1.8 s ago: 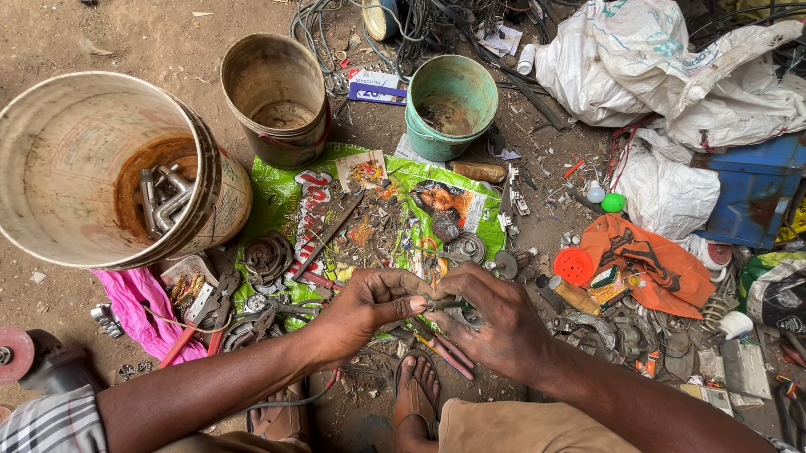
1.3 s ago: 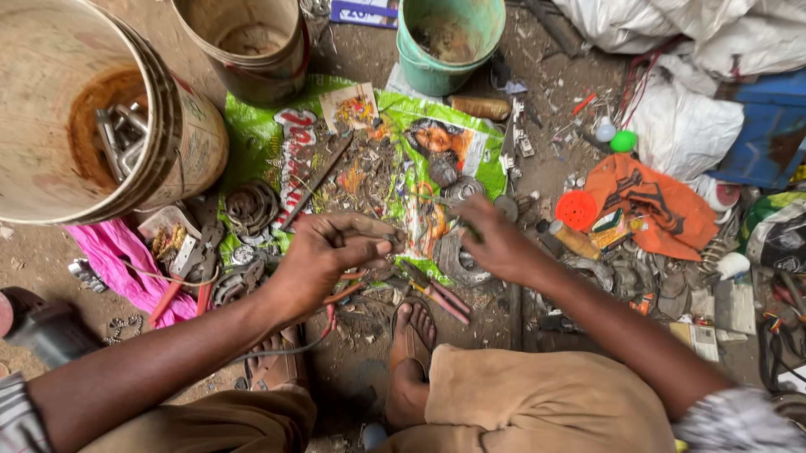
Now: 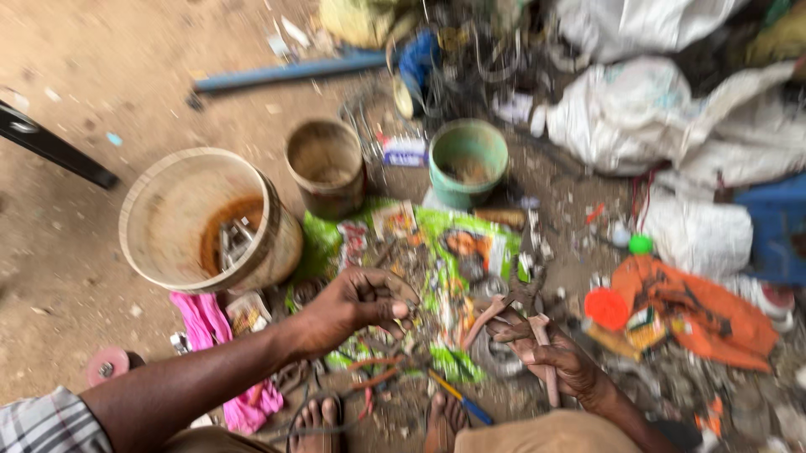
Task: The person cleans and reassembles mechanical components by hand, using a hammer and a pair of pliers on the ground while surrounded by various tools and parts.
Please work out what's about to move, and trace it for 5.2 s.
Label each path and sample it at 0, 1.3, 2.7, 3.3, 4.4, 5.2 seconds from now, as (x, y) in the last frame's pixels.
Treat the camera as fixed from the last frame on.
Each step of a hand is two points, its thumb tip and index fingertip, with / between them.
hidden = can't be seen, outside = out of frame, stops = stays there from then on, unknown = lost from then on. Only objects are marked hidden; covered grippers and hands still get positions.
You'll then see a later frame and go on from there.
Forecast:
pink-handled pliers: (519, 315) (466, 398) (484, 364) (487, 354) (447, 335) (406, 410)
small metal part: (414, 308) (426, 315) (441, 338) (440, 334) hidden (396, 381)
left hand: (404, 312)/(413, 307) (417, 338)/(425, 323) (431, 347)/(434, 339) (431, 350)/(440, 327) (413, 316)/(441, 331) (379, 404)/(420, 420)
right hand: (532, 355)/(505, 328) (478, 386)/(464, 363) (526, 382)/(515, 362) (516, 381)/(511, 353) (479, 373)/(480, 362) (490, 406)/(473, 378)

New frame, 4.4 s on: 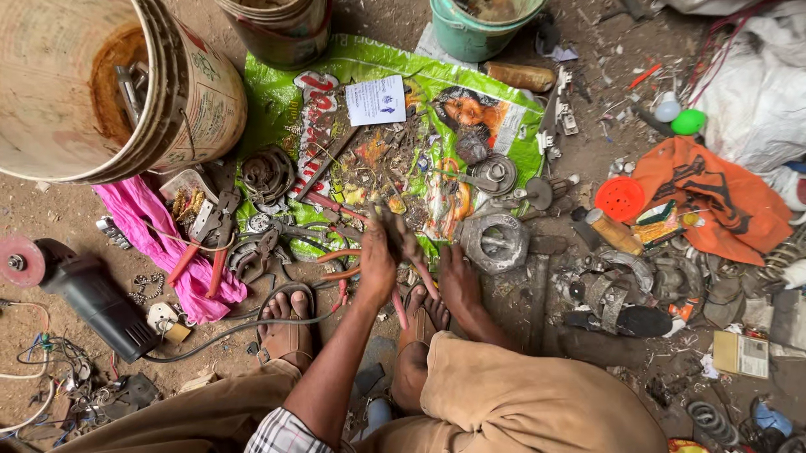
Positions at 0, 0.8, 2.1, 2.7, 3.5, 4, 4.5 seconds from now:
pink-handled pliers: (408, 255) (369, 360) (353, 382) (364, 380) (366, 377) (367, 375) (377, 381)
green screwdriver: hidden (444, 324) (422, 346) (435, 349) (419, 356) (421, 348) (432, 354)
small metal part: hidden (347, 309) (343, 342) (364, 346) (365, 348) (367, 349) (379, 355)
left hand: (368, 221)/(402, 234) (327, 341)/(379, 345) (333, 374)/(368, 371) (360, 381)/(374, 366) (367, 376)/(374, 362) (368, 379)/(381, 368) (384, 386)/(373, 381)
right hand: (444, 264)/(445, 254) (460, 345)/(440, 314) (420, 358)/(398, 336) (426, 359)/(416, 343) (431, 369)/(412, 349) (430, 360)/(417, 340) (431, 364)/(425, 349)

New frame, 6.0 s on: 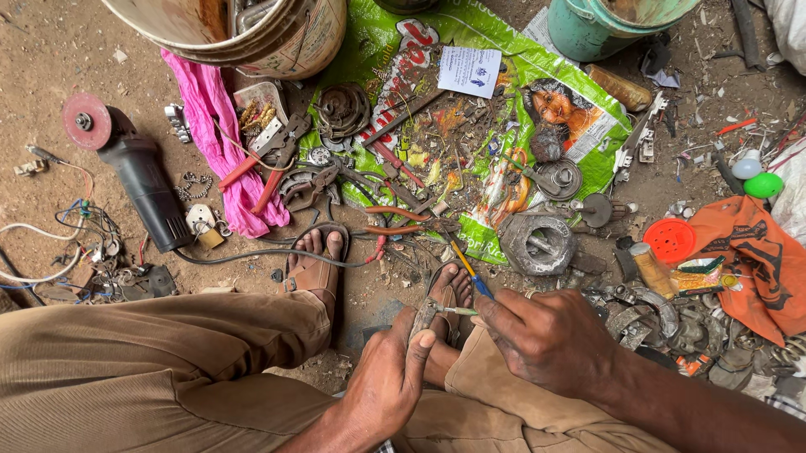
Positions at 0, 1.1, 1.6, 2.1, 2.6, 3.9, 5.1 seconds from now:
pink-handled pliers: (423, 325) (440, 335) (441, 349) (437, 339) (440, 350) stops
green screwdriver: (476, 315) (484, 317) (492, 337) (488, 325) (496, 341) (500, 334) (500, 349)
small metal part: (432, 305) (451, 315) (463, 336) (455, 323) (463, 338) (457, 330) (461, 339)
left hand: (430, 329)/(421, 320) (442, 340)/(443, 339) (456, 364)/(428, 339) (443, 350)/(443, 307) (454, 369)/(441, 326) (443, 356)/(432, 334) (452, 365)/(433, 335)
right hand: (507, 338)/(485, 306) (516, 323)/(500, 300) (511, 352)/(497, 334) (521, 336)/(497, 306) (515, 361)/(492, 334) (527, 354)/(495, 313) (499, 356)/(496, 371)

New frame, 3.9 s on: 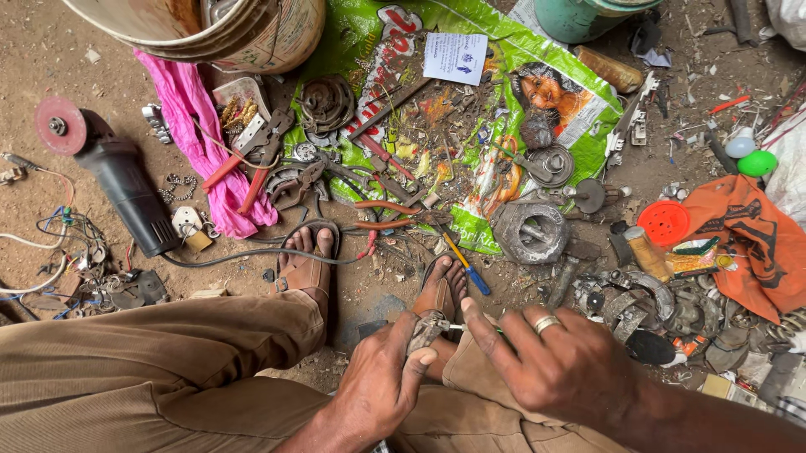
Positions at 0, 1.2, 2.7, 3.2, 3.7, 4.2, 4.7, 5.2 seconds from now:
left hand: (429, 352)/(418, 330) (438, 360)/(419, 331) (433, 352)/(414, 332) (432, 344)/(412, 334) (434, 345)/(417, 334) (445, 352)/(432, 315) (441, 343)/(420, 332) (438, 341)/(426, 325)
right hand: (511, 347)/(477, 308) (482, 351)/(481, 365) (495, 352)/(479, 326) (500, 345)/(482, 309) (503, 339)/(487, 307) (511, 352)/(490, 329) (502, 341)/(489, 317) (503, 339)/(487, 307)

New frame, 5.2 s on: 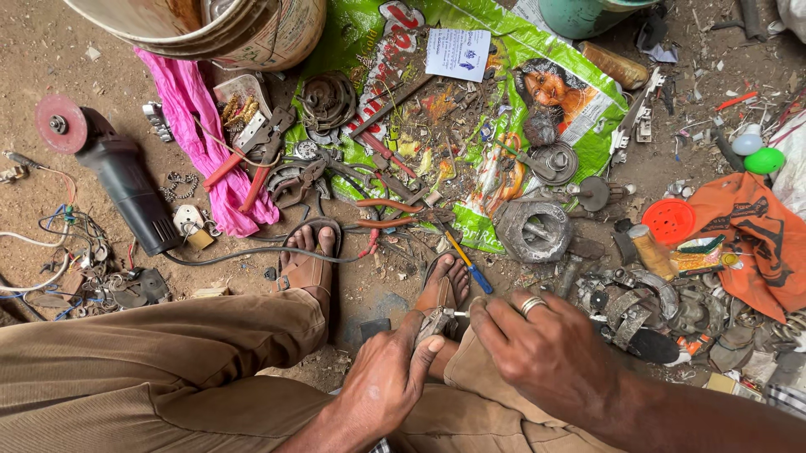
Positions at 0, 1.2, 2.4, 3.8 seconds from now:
pink-handled pliers: (429, 331) (432, 331) (433, 333) (413, 337)
green screwdriver: (472, 315) (470, 313) (520, 245) (425, 264)
small metal part: (447, 312) (447, 312) (446, 315) (426, 319)
left hand: (436, 340)/(424, 323) (437, 337)/(426, 279) (441, 338)/(432, 316) (428, 356)/(404, 335)
right hand: (501, 337)/(484, 305) (501, 331)/(494, 318) (498, 257)/(499, 240) (417, 271)/(419, 261)

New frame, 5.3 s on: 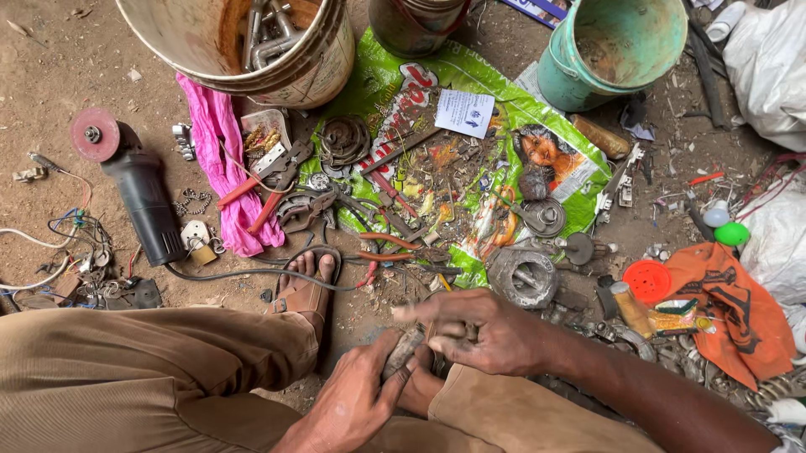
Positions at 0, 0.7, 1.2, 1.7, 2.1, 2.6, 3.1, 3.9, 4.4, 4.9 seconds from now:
pink-handled pliers: (401, 354) (394, 348) (366, 352) (371, 358) (369, 353) (369, 352) (375, 354) (372, 358) (380, 366) (380, 369)
small metal part: (417, 328) (409, 325) (421, 331) (419, 342) (417, 344) (415, 345) (414, 344) (420, 350) stops
left hand: (407, 369)/(404, 337) (398, 367)/(404, 331) (410, 351)/(403, 334) (408, 354)/(404, 341) (408, 353)/(405, 350) (409, 350)/(405, 363) (408, 350)/(404, 352) (409, 352)/(414, 353) (413, 356)/(420, 358) (412, 356)/(419, 366)
right hand: (434, 347)/(403, 317) (443, 326)/(423, 320) (438, 328)/(422, 340) (429, 344)/(426, 343) (429, 356)/(420, 330) (431, 362)/(417, 336) (429, 355)/(417, 334) (430, 354)/(430, 338) (433, 355)/(432, 337) (426, 358)/(429, 339)

